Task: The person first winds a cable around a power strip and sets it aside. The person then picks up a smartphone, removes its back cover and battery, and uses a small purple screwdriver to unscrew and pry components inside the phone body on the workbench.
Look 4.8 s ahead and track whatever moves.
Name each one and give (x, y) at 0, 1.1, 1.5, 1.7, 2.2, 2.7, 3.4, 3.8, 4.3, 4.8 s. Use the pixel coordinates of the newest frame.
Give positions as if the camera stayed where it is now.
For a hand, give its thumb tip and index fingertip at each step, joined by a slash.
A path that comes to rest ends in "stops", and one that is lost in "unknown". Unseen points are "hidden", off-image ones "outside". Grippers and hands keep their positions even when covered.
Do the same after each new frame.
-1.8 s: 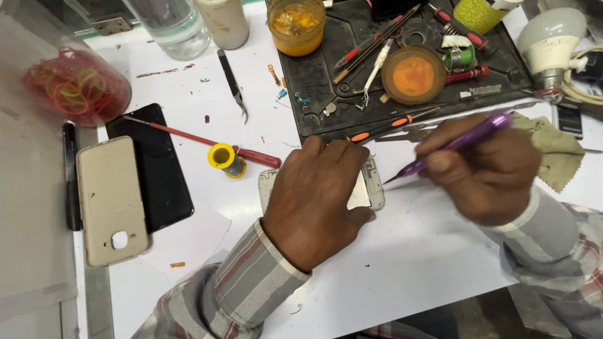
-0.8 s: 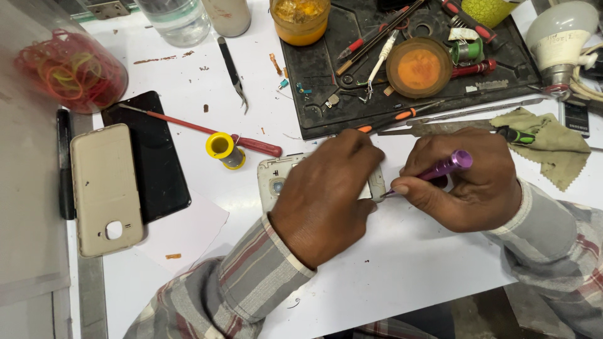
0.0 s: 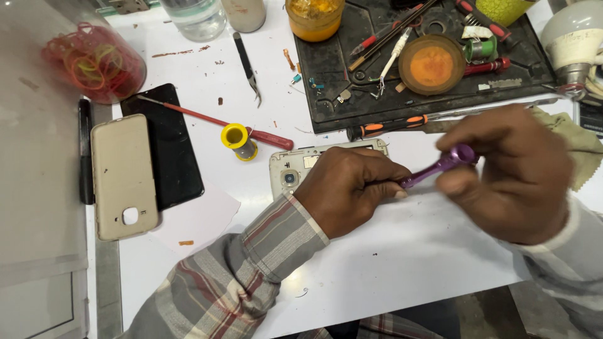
left hand: (403, 194)/(410, 176) (415, 202)/(413, 178) (420, 199)/(410, 175) (416, 195)/(419, 171) (417, 201)/(406, 180) (417, 194)/(409, 177) (415, 201)/(402, 179) (416, 196)/(404, 177) (416, 200)/(401, 180) (417, 202)/(398, 180)
right hand: (426, 181)/(447, 141) (473, 163)/(444, 152) (458, 153)/(448, 135) (477, 138)/(435, 143) (485, 135)/(445, 144) (484, 134)/(439, 140) (462, 152)/(454, 137) (472, 148)/(444, 133) (467, 155)/(452, 135) (469, 151)/(450, 131)

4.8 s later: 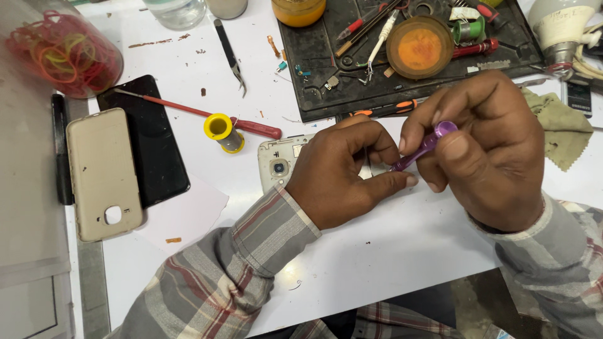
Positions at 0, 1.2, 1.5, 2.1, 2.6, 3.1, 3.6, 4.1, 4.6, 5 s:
purple screwdriver: (421, 149) (464, 113) (454, 103) (452, 88) (449, 88) (445, 88) (449, 87) stops
left hand: (408, 187)/(388, 166) (378, 184)/(375, 179) (384, 176)/(374, 170) (368, 173)/(367, 174) (377, 182)/(368, 184) (381, 164)/(370, 159) (349, 32)/(335, 19) (324, 52)/(327, 36) (327, 48)/(324, 40) (338, 49)/(328, 36)
right hand: (458, 130)/(438, 113) (527, 81)/(489, 81) (511, 63)/(475, 68) (495, 42)/(470, 51) (485, 47)/(462, 49) (480, 44)/(456, 52) (485, 42)/(461, 47) unknown

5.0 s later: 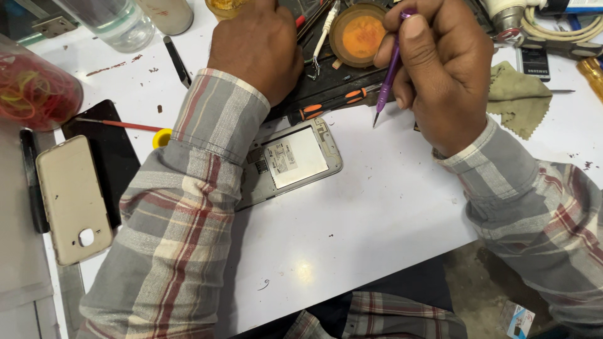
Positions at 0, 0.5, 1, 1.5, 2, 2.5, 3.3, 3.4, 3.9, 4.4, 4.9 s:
purple screwdriver: (390, 71) (381, 85) (367, 102) (353, 105) (351, 106) (352, 105) (345, 105) (347, 105) (348, 103) (347, 103) (354, 101)
left hand: (291, 45)/(279, 35) (328, 170)/(306, 143) (331, 179)/(310, 148) (352, 130)/(356, 108) (364, 129)/(353, 111) (362, 133)/(345, 121) (347, 141)/(335, 114) (346, 139)/(337, 117) (350, 133)/(341, 113) (347, 132)/(341, 114) (351, 129)/(342, 115)
right hand: (416, 16)/(396, 26) (408, 58)/(411, 50) (391, 83)/(396, 66) (367, 95)/(360, 82) (363, 90)/(372, 68) (357, 102)/(371, 71) (359, 91)/(355, 79) (366, 87)/(350, 82) (366, 85)/(350, 81) (365, 82)/(346, 83) (370, 87)/(349, 77)

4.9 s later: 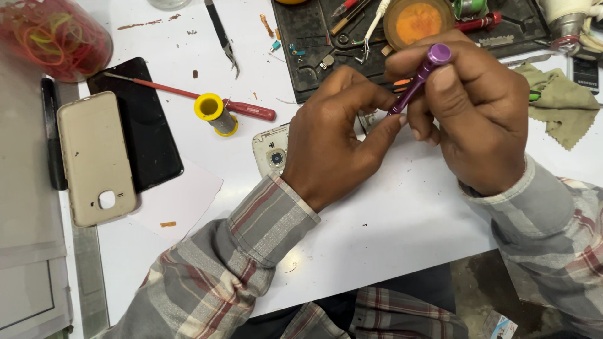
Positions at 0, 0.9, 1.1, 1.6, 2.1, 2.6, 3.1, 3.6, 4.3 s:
purple screwdriver: (412, 90) (450, 70) (453, 68) (458, 65) (461, 63) (472, 60) (467, 64) (450, 75) (432, 91)
opened white smartphone body: (318, 145) (319, 145) (318, 144) (319, 148) (319, 148) (319, 148) (319, 148) (323, 150) (327, 154)
left hand: (398, 120)/(391, 105) (375, 130)/(371, 132) (366, 137)/(366, 129) (370, 127)/(363, 123) (376, 136)/(367, 131) (338, 27)/(338, 3) (323, 44)/(326, 25) (373, 155)/(357, 114) (373, 169)/(360, 126)
right hand: (435, 77)/(409, 65) (493, 41)/(460, 53) (499, 36)/(463, 50) (508, 26)/(468, 45) (514, 27)/(475, 41) (540, 15)/(488, 36) (535, 16)/(482, 37) (478, 50)/(479, 48) (450, 72)/(468, 60)

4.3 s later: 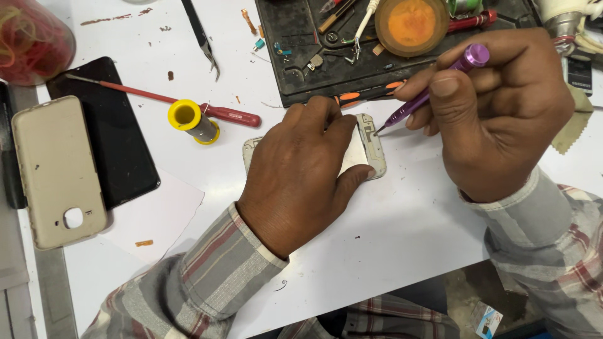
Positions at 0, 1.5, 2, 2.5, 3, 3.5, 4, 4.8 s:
purple screwdriver: (427, 94) (416, 92) (415, 88) (415, 87) (411, 88) (414, 94) (413, 96) (411, 90)
left hand: (365, 175)/(350, 129) (400, 127)/(403, 107) (392, 117)/(396, 93) (397, 124)/(390, 106) (402, 123)/(384, 104) (399, 123)/(385, 106) stops
right hand: (446, 74)/(465, 61) (436, 93)/(438, 50) (442, 77)/(421, 63) (451, 64)/(429, 63) (430, 73)/(421, 64) (430, 82)/(427, 71) (432, 83)/(431, 66) (448, 74)/(422, 58)

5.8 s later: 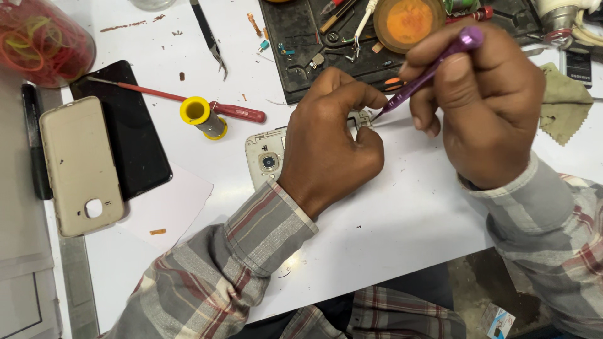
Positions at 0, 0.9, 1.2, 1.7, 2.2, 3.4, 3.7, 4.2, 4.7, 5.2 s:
purple screwdriver: (421, 80) (465, 58) (466, 58) (462, 60) (464, 51) (360, 107) (355, 114) (353, 109) (352, 112) (347, 112)
opened white smartphone body: (313, 150) (312, 153) (312, 153) (312, 153) (314, 152) (361, 148) stops
left hand: (363, 131)/(379, 104) (356, 114)/(355, 108) (334, 28)/(331, 26) (328, 20)/(322, 20) (318, 194)/(303, 134) (315, 198)/(299, 103) (317, 196)/(299, 102) (318, 197)/(300, 101) (318, 196)/(301, 100) (306, 145)/(302, 130)
right hand: (456, 59)/(428, 64) (543, 17)/(496, 41) (538, 14)/(488, 38) (537, 16)/(490, 37) (513, 17)/(480, 28) (375, 103)/(376, 74) (365, 111)/(370, 82) (359, 105)/(365, 78) (351, 109)/(358, 89) (348, 108)/(343, 100)

